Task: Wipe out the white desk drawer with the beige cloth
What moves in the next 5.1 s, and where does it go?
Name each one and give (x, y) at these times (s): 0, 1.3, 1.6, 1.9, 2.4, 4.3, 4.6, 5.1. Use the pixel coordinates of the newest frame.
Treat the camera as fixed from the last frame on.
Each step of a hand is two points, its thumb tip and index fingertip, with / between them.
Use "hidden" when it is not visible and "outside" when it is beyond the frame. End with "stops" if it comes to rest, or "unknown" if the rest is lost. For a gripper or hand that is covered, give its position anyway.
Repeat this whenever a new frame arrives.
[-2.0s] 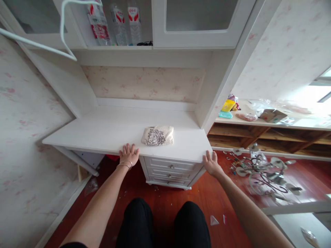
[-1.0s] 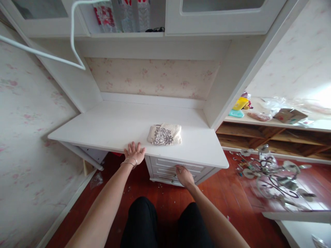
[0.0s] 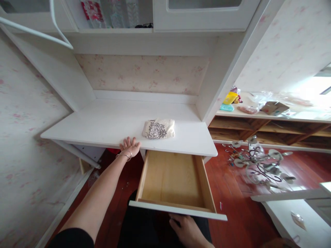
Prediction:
beige patterned cloth: (158, 129) (159, 138) (159, 139) (159, 141) (162, 169) (163, 196) (163, 174) (181, 171)
white desk drawer with wooden interior: (175, 186) (174, 200) (175, 200) (174, 199) (177, 200) (177, 201) (177, 199) (174, 199)
left hand: (140, 142)/(134, 138) (159, 148)/(165, 139) (161, 155)/(164, 141) (159, 152)/(168, 143) (158, 180)/(166, 168) (160, 216)/(171, 203) (161, 188)/(172, 179) (182, 185)/(191, 177)
right hand: (172, 220)/(168, 216) outside/(168, 246) outside/(167, 246) outside/(168, 246) outside/(168, 244) outside/(167, 244) outside/(167, 245) outside

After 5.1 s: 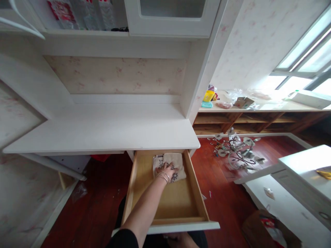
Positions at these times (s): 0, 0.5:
beige patterned cloth: (170, 167) (173, 195)
left hand: (171, 180)/(179, 171) (172, 215)/(180, 201)

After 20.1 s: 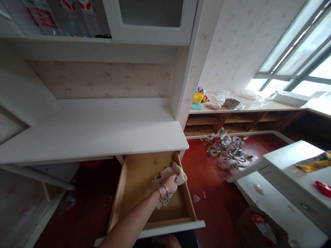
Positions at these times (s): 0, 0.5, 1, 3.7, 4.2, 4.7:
beige patterned cloth: hidden (163, 206) hidden hidden (172, 174) (176, 204)

